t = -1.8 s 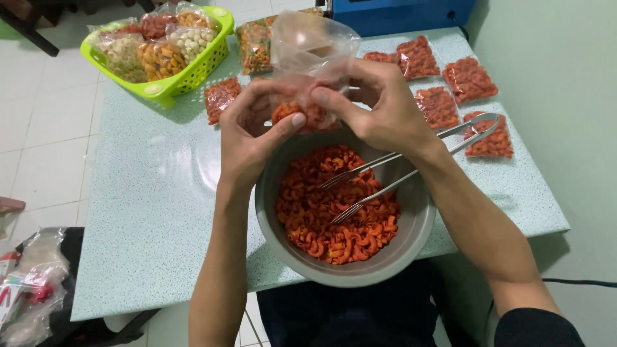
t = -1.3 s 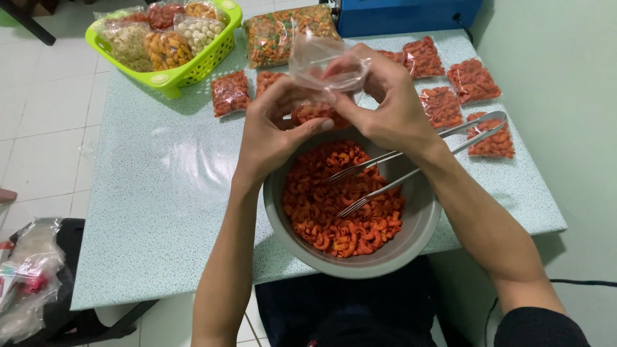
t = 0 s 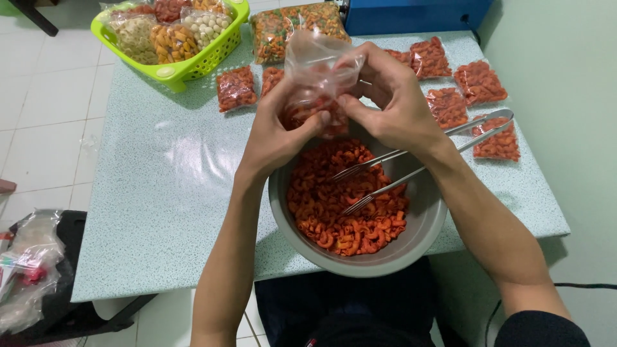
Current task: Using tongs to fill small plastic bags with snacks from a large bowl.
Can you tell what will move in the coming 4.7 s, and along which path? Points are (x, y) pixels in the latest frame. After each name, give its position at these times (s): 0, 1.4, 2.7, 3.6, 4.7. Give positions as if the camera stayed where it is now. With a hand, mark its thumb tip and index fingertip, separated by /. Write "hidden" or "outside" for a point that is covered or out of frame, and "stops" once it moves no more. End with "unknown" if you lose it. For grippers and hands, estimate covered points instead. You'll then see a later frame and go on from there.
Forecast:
small clear plastic snack bag: (318, 85) (325, 92) (342, 104) (351, 95) (353, 110)
left hand: (328, 114)/(326, 84) (345, 131)/(326, 68) (339, 122)/(342, 121) (342, 116)/(345, 114) (343, 124)/(348, 123)
right hand: (335, 100)/(334, 75) (334, 103)/(336, 55) (370, 95)/(369, 90) (345, 132)/(350, 83) (359, 93)/(320, 55)

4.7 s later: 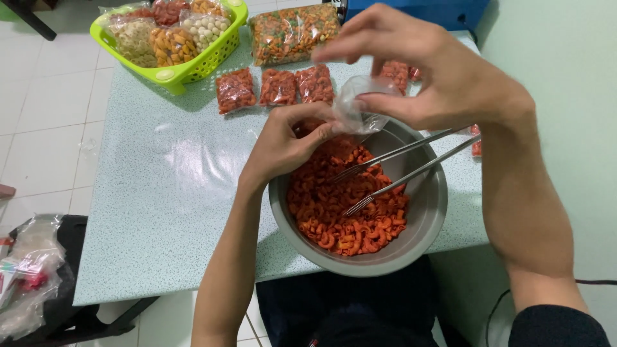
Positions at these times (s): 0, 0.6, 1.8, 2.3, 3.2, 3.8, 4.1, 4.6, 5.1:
small clear plastic snack bag: (353, 114) (355, 116) (350, 100) (341, 114) (344, 103) (321, 87) (318, 85) (328, 91) (345, 99)
metal tongs: (422, 154) (422, 154) (422, 154) (422, 154) (422, 154) (435, 162) (394, 161) (402, 155) (517, 98)
left hand: (343, 127)/(348, 126) (342, 126)/(349, 118) (349, 144)/(347, 116) (351, 145)/(347, 124) (349, 150)/(345, 122) (345, 136)/(344, 111) (344, 125)/(346, 107) (345, 129)/(343, 111) (348, 138)/(352, 120)
right hand: (358, 97)/(320, 61) (377, 95)/(369, 61) (377, 79)/(360, 89) (339, 99)/(328, 96) (368, 131)/(345, 85) (414, 191)/(396, 152) (372, 182)/(361, 141) (384, 173)/(369, 149) (543, 123)/(522, 91)

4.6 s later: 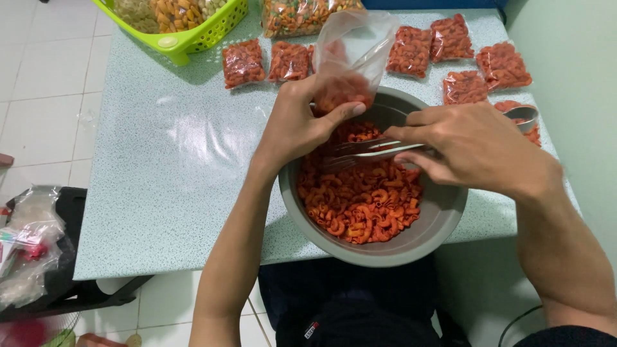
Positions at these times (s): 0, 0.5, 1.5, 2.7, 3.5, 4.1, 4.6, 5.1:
small clear plastic snack bag: (350, 66) (367, 77) (370, 77) (370, 87) (374, 59) (376, 61) (376, 77) (388, 86)
metal tongs: (424, 141) (549, 86) (533, 13) (435, 154) stops
left hand: (365, 110)/(365, 90) (367, 120)/(373, 101) (366, 126)/(371, 96) (376, 160)/(365, 49) (375, 124)/(367, 64) (365, 120)/(365, 90) (367, 122)/(364, 101) (369, 128)/(374, 101)
right hand: (402, 159)/(386, 133) (575, 114)/(556, 77) (555, 47)/outside (374, 73)/(373, 82) (365, 97)/(364, 84) (370, 100)/outside (392, 92)/(404, 85) (433, 39)/(417, 58)

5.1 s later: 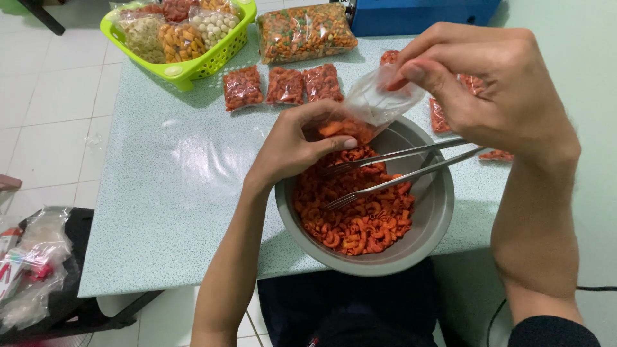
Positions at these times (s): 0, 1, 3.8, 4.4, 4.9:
small clear plastic snack bag: (368, 106) (338, 82) (355, 96) (343, 85) (360, 92)
metal tongs: (415, 162) (446, 163) (535, 64) (416, 164) (416, 164)
left hand: (356, 143)/(359, 119) (344, 124)/(344, 101) (351, 137)/(352, 108) (346, 137)/(343, 109) (354, 156)/(342, 78)
right hand: (401, 66)/(390, 82) (440, 185)/(421, 145) (579, 97)/(554, 46) (381, 175)/(368, 68) (362, 95)/(368, 89)

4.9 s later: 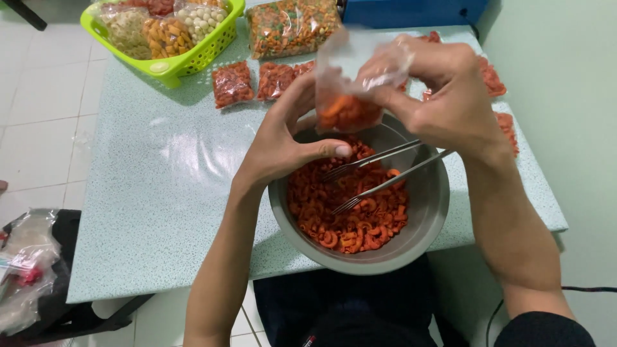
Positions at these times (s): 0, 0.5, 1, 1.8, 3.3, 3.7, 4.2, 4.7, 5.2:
small clear plastic snack bag: (354, 85) (338, 89) (329, 87) (316, 78) (333, 117) (335, 130) (333, 136) (334, 136) (326, 126)
metal tongs: (413, 157) (413, 157) (413, 157) (413, 157) (490, 111) (456, 85) (425, 91) (454, 80) (433, 165)
left hand: (348, 151)/(335, 70) (345, 138)/(346, 110) (340, 134)/(332, 116) (337, 119)/(335, 96) (343, 133)/(343, 128) (350, 140)/(345, 138) (352, 144)/(352, 121) (352, 150)/(354, 120) (338, 121)/(346, 107)
right hand: (356, 87)/(361, 81) (342, 107)/(341, 84) (340, 122)/(331, 100) (410, 183)/(386, 116) (514, 128)/(500, 120) (482, 97)/(462, 67) (432, 112)/(430, 73) (460, 105)/(445, 68) (416, 193)/(411, 147)

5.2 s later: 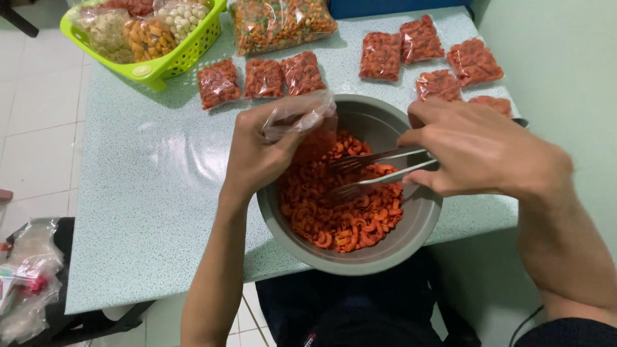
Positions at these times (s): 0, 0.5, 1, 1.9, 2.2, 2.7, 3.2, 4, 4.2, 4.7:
small clear plastic snack bag: (307, 125) (334, 94) (323, 76) (345, 97) (348, 96) (337, 95) (339, 120) (344, 129) (349, 114) (329, 84)
metal tongs: (424, 158) (407, 159) (407, 159) (407, 159) (407, 159) (407, 159) (407, 159) (407, 159) (407, 159) (419, 151)
left hand: (319, 120)/(327, 104) (328, 168)/(315, 44) (337, 137)/(333, 88) (336, 140)/(342, 117) (345, 156)/(344, 107) (327, 135)/(336, 103) (318, 142)/(332, 102) (328, 155)/(343, 124) (322, 148)/(340, 112) (326, 133)/(323, 96)
right hand: (408, 188)/(402, 141) (353, 102)/(335, 99) (344, 97)/(326, 83) (316, 116)/(320, 116) (321, 112)/(327, 111) (332, 127)/(415, 14) (395, 118)/(357, 94) (366, 135)/(346, 110) (397, 69)/(377, 59) (390, 182)/(367, 142)

